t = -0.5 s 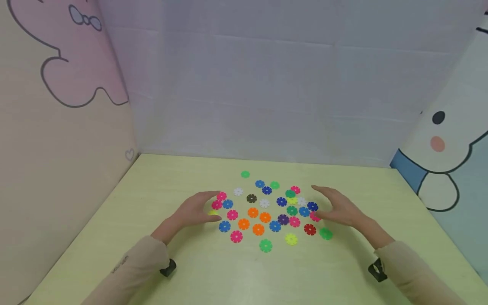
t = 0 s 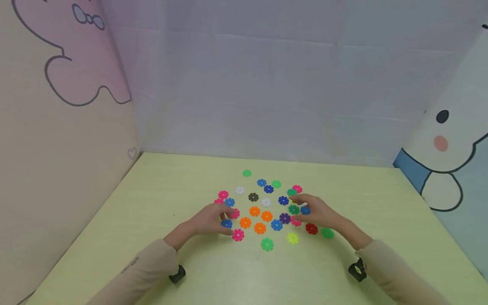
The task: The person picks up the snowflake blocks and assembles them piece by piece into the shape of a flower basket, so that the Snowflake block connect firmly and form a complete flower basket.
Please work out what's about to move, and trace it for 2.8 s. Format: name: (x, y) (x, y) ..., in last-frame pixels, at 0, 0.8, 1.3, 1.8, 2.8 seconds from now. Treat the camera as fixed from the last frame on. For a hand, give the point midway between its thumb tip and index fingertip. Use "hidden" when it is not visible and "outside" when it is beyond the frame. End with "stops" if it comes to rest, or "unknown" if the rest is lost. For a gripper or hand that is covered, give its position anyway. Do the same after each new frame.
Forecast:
pink snowflake block: (238, 235) (238, 235) (240, 234) (251, 215) (260, 208)
purple snowflake block: (284, 219) (285, 217) (284, 216) (269, 207) (264, 204)
left hand: (234, 225) (239, 237) (239, 235) (248, 214) (258, 203)
right hand: (290, 209) (281, 219) (281, 218) (268, 208) (265, 204)

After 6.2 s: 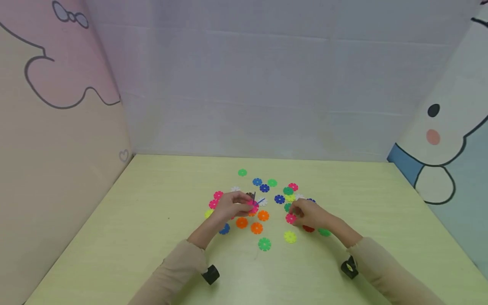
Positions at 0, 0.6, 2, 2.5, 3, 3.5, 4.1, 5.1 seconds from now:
pink snowflake block: (253, 207) (253, 209) (262, 206) (267, 208) (265, 212) (259, 207) (264, 202) (263, 200)
purple snowflake block: (254, 197) (254, 199) (261, 195) (264, 198) (261, 202) (255, 198) (259, 194) (258, 192)
blue snowflake block: (261, 201) (261, 203) (268, 198) (271, 200) (269, 203) (262, 198) (266, 194) hidden
pink snowflake block: (291, 219) (291, 217) (271, 204) (273, 206) (274, 209) (267, 203) (272, 197) (271, 193)
yellow snowflake block: (291, 237) (291, 237) (291, 237) (291, 237) (291, 237) (291, 236) (278, 205) (271, 199)
left hand: (250, 204) (250, 206) (258, 200) (263, 203) (260, 207) (253, 204) (259, 200) (258, 197)
right hand: (290, 219) (290, 218) (270, 207) (273, 209) (279, 214) (289, 237) (277, 207) (272, 201)

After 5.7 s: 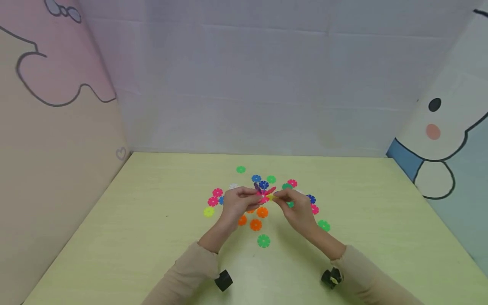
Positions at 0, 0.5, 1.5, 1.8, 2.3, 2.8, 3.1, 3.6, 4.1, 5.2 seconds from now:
pink snowflake block: (264, 198) (266, 200) (250, 208) (250, 209) (259, 204) (262, 200) (264, 198) (264, 203) (255, 201) (262, 199)
purple snowflake block: (258, 189) (259, 191) hidden hidden (248, 198) (249, 195) (251, 194) hidden hidden hidden
blue snowflake block: hidden (265, 191) (244, 197) (246, 198) (252, 195) (254, 190) (256, 189) (255, 197) (246, 198) (252, 195)
pink snowflake block: (270, 191) (272, 191) (250, 197) (250, 198) (259, 194) (261, 190) (262, 188) (262, 193) (251, 194) (257, 190)
yellow snowflake block: (271, 197) (275, 198) (257, 201) (258, 204) (266, 199) (269, 193) (270, 191) (269, 193) (257, 192) (264, 190)
red snowflake block: hidden hidden (307, 222) (308, 221) (280, 204) (269, 200) (270, 197) (272, 200) (263, 197) (270, 193)
green snowflake block: (323, 226) (323, 226) (323, 226) (323, 226) (323, 226) (323, 226) (323, 226) (323, 226) (323, 226) (287, 202)
left hand: (258, 194) (258, 193) (248, 199) (250, 201) (257, 196) (260, 192) (261, 189) (261, 194) (251, 196) (257, 193)
right hand: (272, 200) (275, 199) (305, 222) (306, 223) (280, 206) (271, 201) (270, 200) (274, 201) (311, 213) (286, 203)

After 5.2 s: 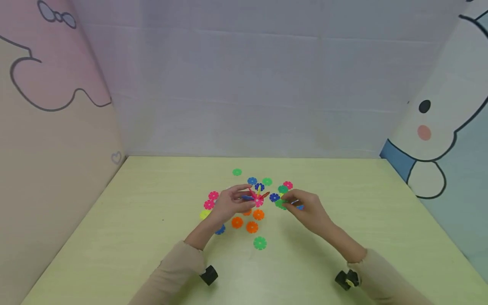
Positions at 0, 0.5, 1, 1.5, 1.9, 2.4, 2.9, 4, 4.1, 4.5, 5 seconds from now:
pink snowflake block: (258, 201) (257, 201) (260, 200) (260, 205) (259, 208) (248, 206) (247, 206) (257, 199) (257, 200) (257, 198) (256, 195)
purple snowflake block: hidden hidden hidden (253, 213) (251, 216) (241, 214) (241, 214) (251, 208) (252, 208) (252, 207) (252, 203)
pink snowflake block: (252, 192) (251, 193) (254, 192) (252, 200) (252, 203) (240, 200) (240, 201) (248, 194) (248, 194) (247, 193) (246, 190)
yellow snowflake block: (259, 191) (257, 190) (260, 190) (259, 194) (257, 198) (245, 196) (244, 196) (252, 190) (253, 190) (251, 188) (249, 185)
red snowflake block: (265, 195) (264, 194) (266, 192) (267, 196) (264, 199) (253, 196) (252, 197) (258, 192) (259, 191) (258, 190) (256, 186)
green snowflake block: (281, 203) (266, 199) (268, 199) (270, 203) (269, 206) (257, 202) (256, 203) (264, 195) (266, 195) (264, 192) (262, 188)
pink snowflake block: (309, 211) (309, 211) (309, 211) (309, 211) (309, 210) (308, 210) (308, 209) (269, 202) (267, 202) (264, 199) (262, 195)
left hand: (252, 195) (250, 194) (253, 193) (254, 197) (253, 199) (243, 197) (243, 199) (250, 192) (250, 192) (249, 190) (248, 186)
right hand: (281, 204) (267, 202) (268, 202) (268, 206) (273, 202) (306, 208) (306, 210) (269, 203) (267, 202) (265, 200) (262, 196)

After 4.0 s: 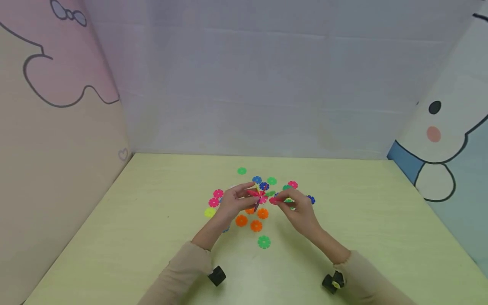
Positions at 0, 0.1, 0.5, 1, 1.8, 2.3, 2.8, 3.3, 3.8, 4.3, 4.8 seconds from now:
pink snowflake block: (262, 198) (263, 199) (262, 197) (261, 194) (262, 204) (251, 201) (252, 201) (253, 201) (255, 198) (261, 196) (262, 195)
blue snowflake block: hidden hidden hidden hidden (253, 210) (243, 208) (243, 208) (245, 208) (247, 205) (254, 205) (255, 203)
yellow snowflake block: (258, 189) (258, 189) (257, 187) (255, 184) (255, 196) (244, 194) (244, 193) (246, 194) (247, 191) (251, 190) (252, 189)
red snowflake block: (264, 191) (264, 191) (263, 189) (261, 185) (261, 194) (250, 192) (250, 191) (253, 191) (253, 188) (258, 188) (258, 187)
green snowflake block: (270, 194) (271, 194) (270, 191) (268, 187) (269, 196) (257, 193) (257, 193) (260, 194) (260, 189) (265, 188) (264, 187)
pink snowflake block: (274, 201) (273, 201) (269, 198) (268, 195) (270, 205) (260, 201) (261, 201) (263, 201) (263, 196) (269, 193) (270, 191)
blue snowflake block: (302, 205) (302, 205) (302, 205) (302, 205) (302, 205) (302, 205) (302, 204) (302, 204) (290, 203) (271, 198) (268, 197)
right hand: (274, 202) (273, 201) (270, 199) (268, 195) (272, 205) (301, 203) (301, 205) (301, 204) (291, 203) (271, 200) (269, 201)

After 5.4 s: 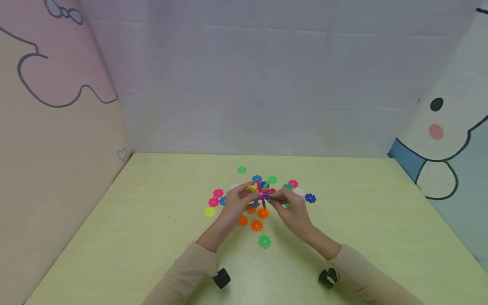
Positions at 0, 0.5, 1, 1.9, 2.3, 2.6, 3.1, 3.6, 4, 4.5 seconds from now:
pink snowflake block: (262, 194) (244, 197) (248, 196) (259, 198) (256, 197) (253, 197) stops
purple snowflake block: (264, 203) (244, 206) (249, 204) (258, 207) (253, 207) (251, 205) (251, 206) (251, 208) (249, 208) (247, 206)
blue snowflake block: (255, 202) (237, 204) (241, 203) (250, 205) hidden hidden hidden hidden hidden hidden
yellow snowflake block: (252, 189) (236, 191) (240, 190) (251, 191) (249, 187) (248, 186) (248, 186) (249, 187) (247, 188) (245, 186)
red snowflake block: (258, 186) (242, 187) (247, 186) (259, 189) (256, 187) (255, 186) (256, 187) (256, 187) (255, 188) (252, 186)
green snowflake block: (265, 186) (249, 189) (254, 187) (265, 191) (261, 191) stops
pink snowflake block: (271, 191) (252, 195) (258, 193) (269, 198) (265, 199) (263, 197) stops
blue snowflake block: (269, 197) (251, 203) (256, 200) (265, 205) (260, 205) (259, 204) stops
dark blue snowflake block: (310, 198) (310, 198) (310, 197) (273, 185) (269, 186) (267, 186) (266, 186) (266, 186) (265, 188) (273, 188)
left hand: (256, 187) (238, 189) (243, 189) (254, 190) (256, 186) (256, 184) (258, 186) (258, 187) (256, 186) (253, 185)
right hand: (268, 201) (298, 193) (310, 198) (272, 185) (268, 186) (266, 186) (267, 187) (268, 188) (267, 188) (272, 186)

